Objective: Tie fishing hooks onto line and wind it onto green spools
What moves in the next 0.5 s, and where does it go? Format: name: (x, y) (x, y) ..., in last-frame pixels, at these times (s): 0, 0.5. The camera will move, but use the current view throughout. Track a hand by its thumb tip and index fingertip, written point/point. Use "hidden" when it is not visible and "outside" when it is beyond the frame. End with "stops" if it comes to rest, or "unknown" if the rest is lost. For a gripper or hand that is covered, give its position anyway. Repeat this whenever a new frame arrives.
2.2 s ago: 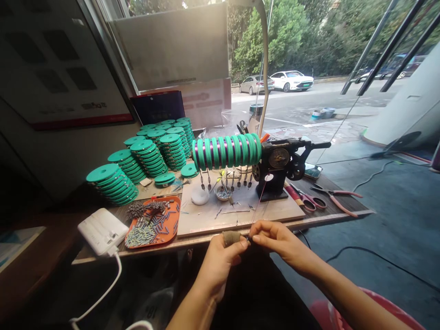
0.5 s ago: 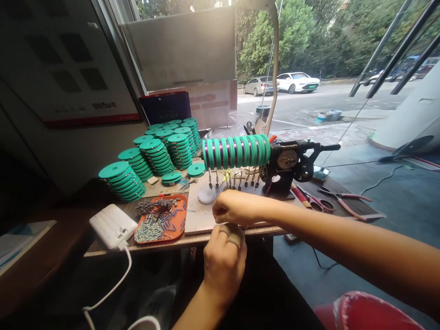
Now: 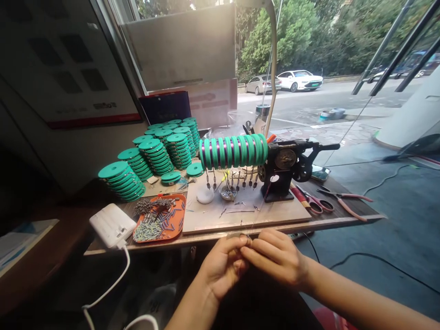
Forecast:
right hand: (254, 260)/(242, 255) (258, 247)/(251, 251)

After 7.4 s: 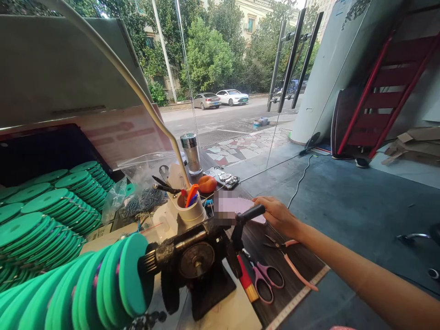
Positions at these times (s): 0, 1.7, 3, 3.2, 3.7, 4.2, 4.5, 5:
right hand: (263, 212)/(254, 213) outside unknown

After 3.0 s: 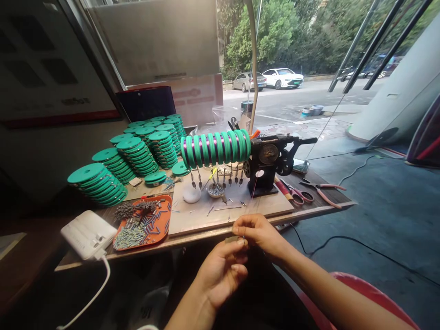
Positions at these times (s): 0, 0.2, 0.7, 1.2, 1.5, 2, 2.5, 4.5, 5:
thin pink fishing line: (251, 201) (251, 201) (248, 209) (246, 195) (248, 192) (245, 208) (247, 208) hidden (247, 202)
left hand: (244, 242)/(242, 240) (242, 243)/(240, 241) (241, 240)/(241, 243) (230, 234)/(231, 237) (227, 238)/(231, 231) (238, 241)/(235, 240) (243, 242)/(240, 244) unknown
right hand: (233, 230)/(237, 235) (230, 235)/(235, 238) (254, 261)/(254, 276) (220, 229)/(228, 237) (216, 219)/(217, 225) (246, 235)/(239, 237) (242, 251)/(245, 259) (294, 150)/(293, 151) (242, 243)/(239, 242)

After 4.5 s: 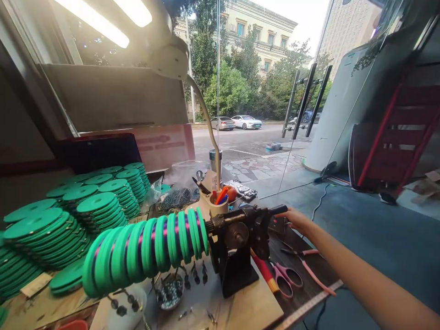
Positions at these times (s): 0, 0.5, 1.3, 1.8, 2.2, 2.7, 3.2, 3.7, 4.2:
right hand: (274, 207)/(273, 207) outside outside outside outside outside outside outside outside

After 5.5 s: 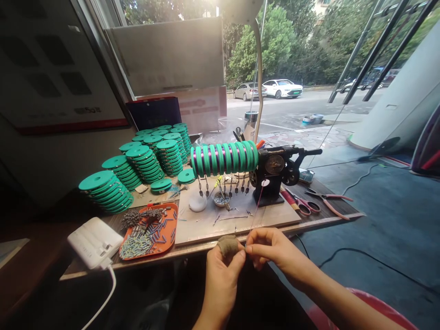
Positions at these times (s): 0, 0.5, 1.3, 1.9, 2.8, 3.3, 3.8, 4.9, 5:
right hand: (244, 247)/(250, 250) (249, 237)/(249, 243) (260, 255)/(255, 250) (262, 246)/(249, 244) (259, 247)/(249, 247) (259, 245)/(250, 247) (257, 251)/(244, 248) (249, 243)/(249, 250) (248, 244)/(248, 251)

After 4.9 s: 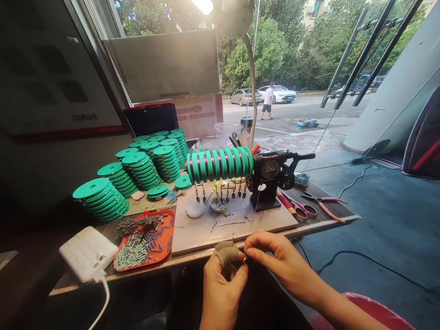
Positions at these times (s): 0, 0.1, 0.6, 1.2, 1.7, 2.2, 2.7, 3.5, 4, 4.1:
small dark metal hook fitting: (245, 258) (245, 259) (242, 258) (241, 255) (242, 255) (242, 258) (246, 255) (244, 267) hidden hidden
left hand: (248, 263)/(246, 256) (247, 265)/(247, 256) (242, 271)/(242, 256) (249, 260)/(247, 257) (244, 256)/(241, 251) (238, 259)/(238, 256) (246, 248)/(244, 254) stops
right hand: (247, 250)/(247, 257) (246, 252)/(246, 259) (242, 255)/(243, 261) (244, 255)/(241, 258) (240, 265)/(234, 270) (241, 262)/(240, 273) (255, 231)/(252, 240) (247, 232)/(245, 240) stops

